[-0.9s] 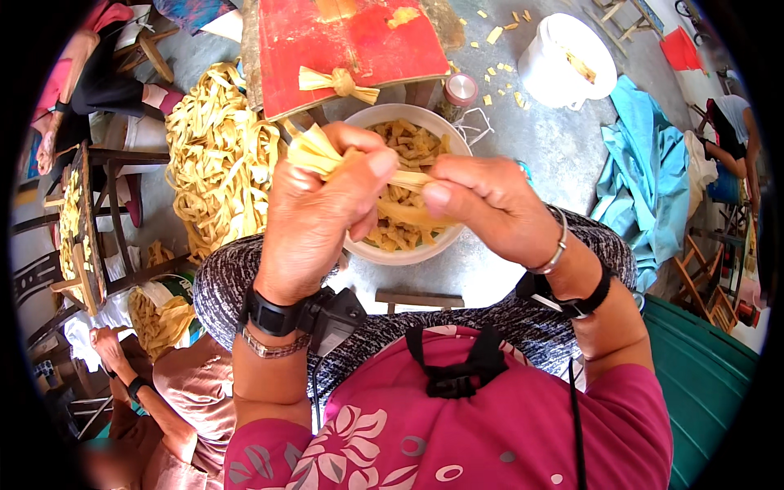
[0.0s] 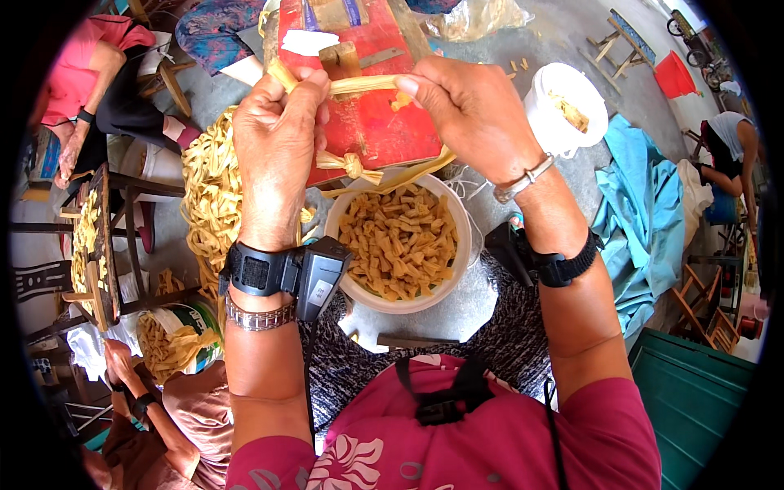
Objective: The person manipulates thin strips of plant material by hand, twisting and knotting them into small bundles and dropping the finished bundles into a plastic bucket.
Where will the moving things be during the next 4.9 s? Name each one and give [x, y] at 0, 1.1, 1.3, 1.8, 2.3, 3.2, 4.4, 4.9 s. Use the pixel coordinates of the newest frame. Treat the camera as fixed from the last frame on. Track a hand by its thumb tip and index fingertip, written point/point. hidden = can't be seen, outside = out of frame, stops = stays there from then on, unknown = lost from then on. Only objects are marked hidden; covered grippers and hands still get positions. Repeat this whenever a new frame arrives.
long yellow strip: [423, 165] [423, 168] [420, 181] [399, 249] [387, 241] [413, 300] [408, 279] [396, 255]
yellow knotted bundle: [352, 164] [371, 192] hidden hidden hidden hidden hidden hidden
yellow knotted bundle: [298, 83] [343, 169] [377, 229] hidden hidden hidden hidden hidden
left hand: [321, 78]/[327, 85] [361, 157]/[345, 154] [349, 186]/[351, 170] [376, 196]/[418, 215] [447, 309]/[441, 307] [409, 290]/[431, 229] [365, 211]/[442, 239] [337, 203]/[407, 230]
right hand: [405, 88]/[421, 96] [424, 111]/[436, 124] [418, 138]/[426, 143] [388, 350]/[392, 327] [482, 242]/[459, 257] [446, 300]/[434, 267] [459, 227]/[444, 236] [424, 263]/[417, 270]

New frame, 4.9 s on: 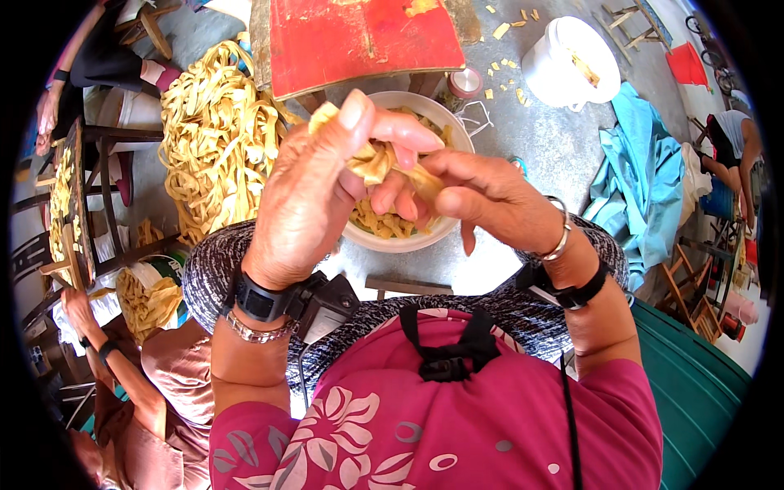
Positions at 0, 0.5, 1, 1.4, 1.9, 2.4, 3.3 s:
long yellow strip: [410, 174] [409, 151] [431, 4] [443, 32] [398, 165] [407, 132] [434, 172]
yellow knotted bundle: hidden [315, 118] outside [287, 29] hidden hidden hidden
left hand: [342, 97]/[428, 142] [380, 118]/[381, 124] outside [313, 26]/[314, 32] [377, 92]/[422, 119] [481, 235]/[455, 265] [439, 159]/[449, 104]
right hand: [442, 188]/[429, 198] [428, 166]/[437, 177] [448, 17]/[461, 35] [446, 42]/[454, 57] [411, 329]/[419, 300] [492, 152]/[452, 161] [463, 148]/[447, 162]

